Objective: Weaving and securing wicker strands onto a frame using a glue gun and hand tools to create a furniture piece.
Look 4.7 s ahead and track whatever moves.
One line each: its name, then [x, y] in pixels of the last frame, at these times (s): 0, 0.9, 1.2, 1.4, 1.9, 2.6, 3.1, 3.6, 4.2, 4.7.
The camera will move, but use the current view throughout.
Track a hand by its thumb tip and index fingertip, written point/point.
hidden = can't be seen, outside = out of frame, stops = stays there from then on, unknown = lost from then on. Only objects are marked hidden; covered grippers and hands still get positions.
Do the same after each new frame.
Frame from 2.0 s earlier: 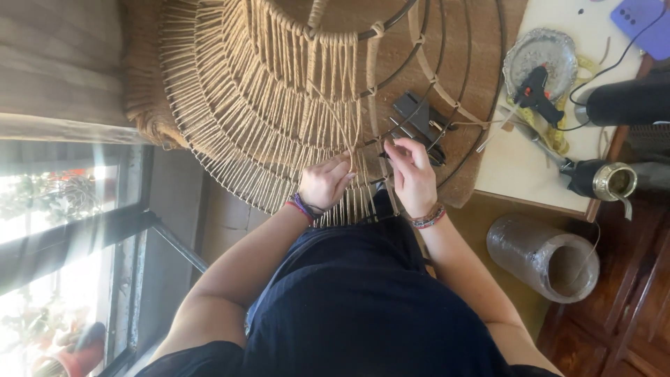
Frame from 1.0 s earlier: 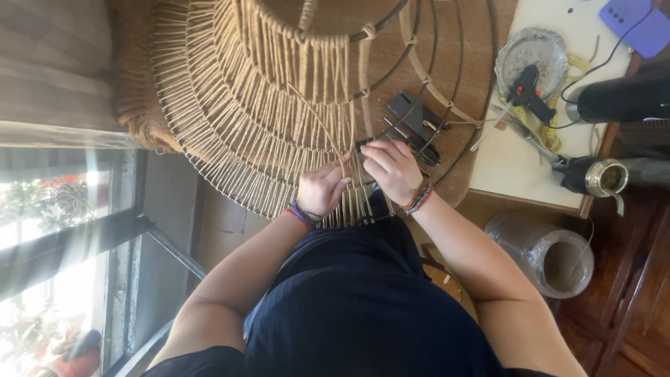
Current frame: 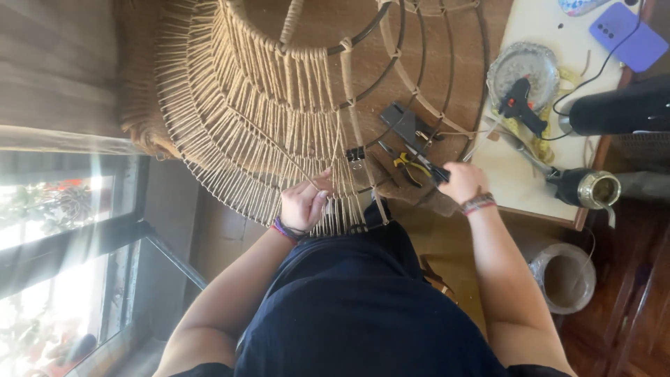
black-handled scissors: [425, 163] [387, 152] [384, 138] [389, 142] [363, 129] [386, 142] [458, 191] [444, 175] stops
short wicker strand: [304, 173] [304, 178] [301, 178] [302, 177] [302, 175] [309, 188] [404, 200] [470, 194] [636, 230] outside
left hand: [325, 191]/[330, 194] [317, 192]/[327, 197] [315, 192]/[326, 199] [316, 191]/[325, 200] [315, 190]/[325, 200] [326, 202]/[338, 207] [418, 225]/[421, 231] [514, 204]/[520, 214] outside outside
right hand: [437, 186]/[441, 170] [408, 181]/[407, 159] [404, 166]/[408, 150] [410, 170]/[415, 153] [378, 154]/[387, 144] [407, 167]/[411, 159] [456, 207]/[470, 204] [489, 202]/[489, 197] [645, 255]/[637, 246] [648, 288]/[652, 286]

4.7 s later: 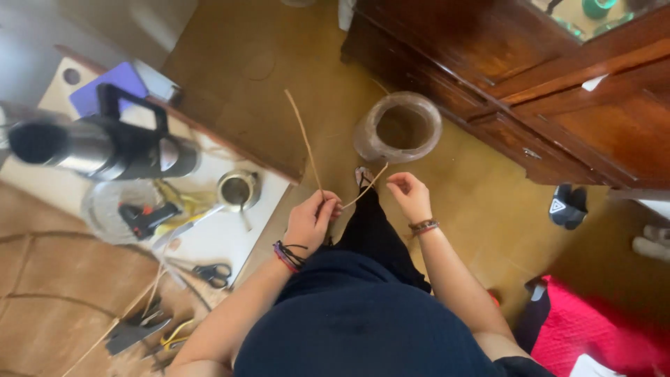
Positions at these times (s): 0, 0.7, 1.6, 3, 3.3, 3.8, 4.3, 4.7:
short wicker strand: [320, 191] [331, 120] hidden hidden hidden hidden hidden hidden
long wicker strand: hidden [391, 118] [300, 220] [264, 283] [255, 283] [254, 279] [282, 291] [319, 291]
left hand: [332, 201]/[337, 204] [332, 134]/[324, 121] [269, 257]/[264, 267] [243, 340]/[249, 328] [244, 336]/[208, 315] [230, 353]/[235, 354] [249, 361]/[256, 347] [303, 372]/[298, 341]
right hand: [388, 186]/[389, 180] [393, 141]/[397, 133] [325, 204]/[320, 203] [235, 364]/[236, 351] [228, 357]/[232, 339] [248, 325]/[251, 307] outside/[281, 364] [312, 365]/[314, 351]

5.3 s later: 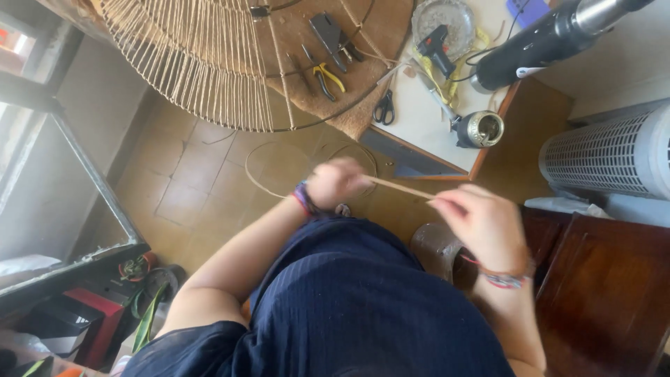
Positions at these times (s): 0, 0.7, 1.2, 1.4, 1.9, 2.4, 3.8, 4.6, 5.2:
black-handled scissors: [385, 105] [385, 105] [385, 105] [385, 105] [385, 105] [385, 105] [385, 105] [381, 92] [400, 91]
long wicker strand: [401, 187] [420, 171] [433, 174] [422, 191] [424, 190] [424, 180] [420, 189] [357, 126] [354, 102]
left hand: [362, 184]/[364, 183] [336, 172]/[336, 159] [367, 174]/[357, 142] [397, 186]/[392, 184] [394, 193]/[397, 187] [391, 178]/[384, 176] [399, 191]/[402, 179] [347, 129]/[346, 139] [341, 99]/[341, 111]
right hand: [436, 203]/[437, 202] [474, 203]/[478, 203] [466, 197]/[468, 199] [448, 201]/[449, 201] [452, 198]/[456, 199] [457, 195]/[460, 196] [437, 185]/[439, 186] [384, 109]/[393, 103] [398, 109]/[408, 101]

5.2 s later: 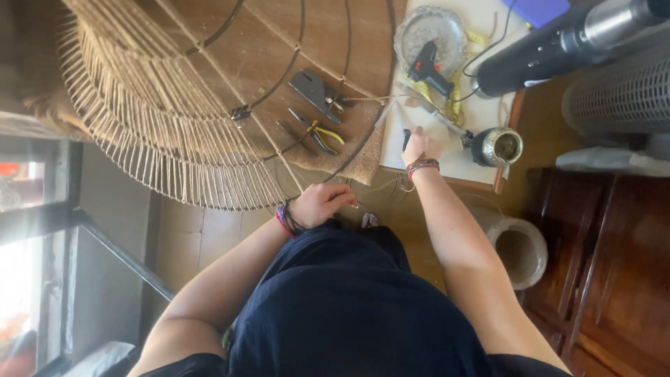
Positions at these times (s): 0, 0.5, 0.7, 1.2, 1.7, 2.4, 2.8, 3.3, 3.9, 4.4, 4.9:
black-handled scissors: [406, 134] [453, 224] [473, 203] [525, 254] [611, 296] outside outside outside [433, 176] [411, 143] [411, 143]
yellow and black pliers: [314, 129] [314, 129] [314, 129] [314, 129] [314, 129] [314, 129] [314, 129] [314, 129] [314, 129] [314, 129] [352, 159]
long wicker strand: [368, 193] [400, 176] [418, 196] [515, 245] [588, 281] [641, 295] [643, 288] [647, 278] [430, 211] [291, 196] [243, 178]
left hand: [355, 194]/[358, 202] [369, 182]/[376, 191] [379, 199]/[386, 209] [502, 250]/[506, 252] [599, 291]/[591, 298] [642, 295]/[637, 305] [654, 297]/[646, 297] [652, 282]/[640, 283] [430, 225]/[440, 227] [293, 206]/[306, 209] [244, 187]/[259, 192]
right hand: [408, 147]/[416, 137] [450, 245]/[436, 232] [465, 215]/[451, 207] [500, 273]/[503, 247] [572, 313]/[570, 286] [638, 333]/[626, 300] [619, 320]/[620, 293] [622, 301]/[622, 294] [433, 185]/[435, 171] [334, 162]/[331, 134] [365, 173]/[368, 162]

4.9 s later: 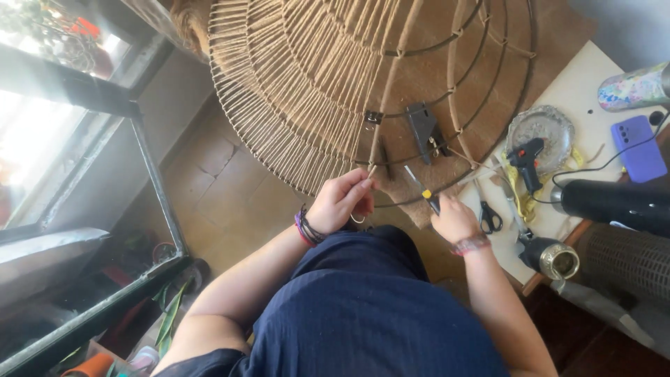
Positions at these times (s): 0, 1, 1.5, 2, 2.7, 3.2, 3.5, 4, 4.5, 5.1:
yellow and black pliers: [427, 195] [420, 191] [427, 187] [404, 172] [401, 168] [411, 83] [411, 90] [424, 113] [427, 146] [422, 129]
long wicker strand: [372, 172] [399, 183] [401, 192] [368, 165] [373, 143] [341, 179] [342, 178] [376, 104] [363, 107] [366, 102]
left hand: [368, 180]/[377, 192] [397, 196]/[395, 210] [404, 202]/[405, 210] [369, 172]/[376, 173] [370, 151]/[381, 154] [380, 123]/[374, 101] [370, 115]/[369, 111] [383, 94]/[378, 94] [382, 100]/[375, 98] [381, 92]/[382, 88]
right hand: [431, 212]/[437, 204] [436, 201]/[425, 185] [444, 189]/[431, 179] [417, 181]/[408, 165] [409, 179]/[402, 161] [403, 114]/[392, 102] [397, 119]/[389, 119] [412, 142]/[398, 118] [427, 173]/[412, 161] [428, 150]/[420, 143]

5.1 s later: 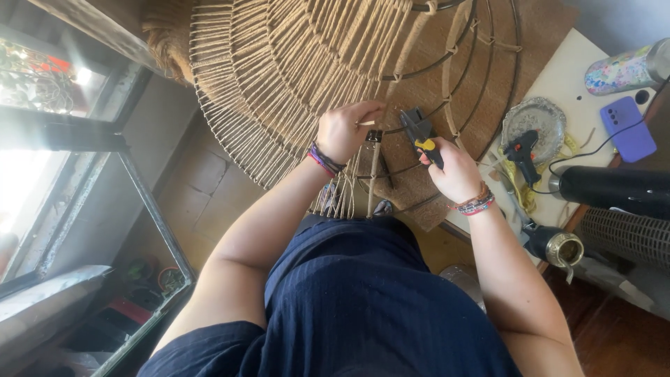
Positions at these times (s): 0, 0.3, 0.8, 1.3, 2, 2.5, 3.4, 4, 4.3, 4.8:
yellow and black pliers: [424, 143] [425, 146] [418, 135] [409, 130] [408, 133] [409, 144] [415, 149] hidden hidden hidden
long wicker strand: [366, 124] [366, 126] [368, 127] [361, 129] [361, 132] [365, 138] [366, 136] [378, 130] stops
left hand: [381, 113]/[382, 108] [383, 115]/[387, 108] [381, 125]/[372, 109] [381, 128]/[375, 128] [381, 129]/[379, 124] [383, 134]/[386, 126] [385, 133]/[384, 131] [356, 103]/[361, 100] [358, 110]/[375, 98] [368, 112]/[373, 106]
right hand: [432, 163]/[424, 156] [433, 162]/[423, 154] [439, 151]/[431, 128] [432, 137]/[425, 123] [428, 145]/[422, 125] [425, 155]/[420, 139] [413, 158]/[418, 148] [388, 125]/[387, 127] stops

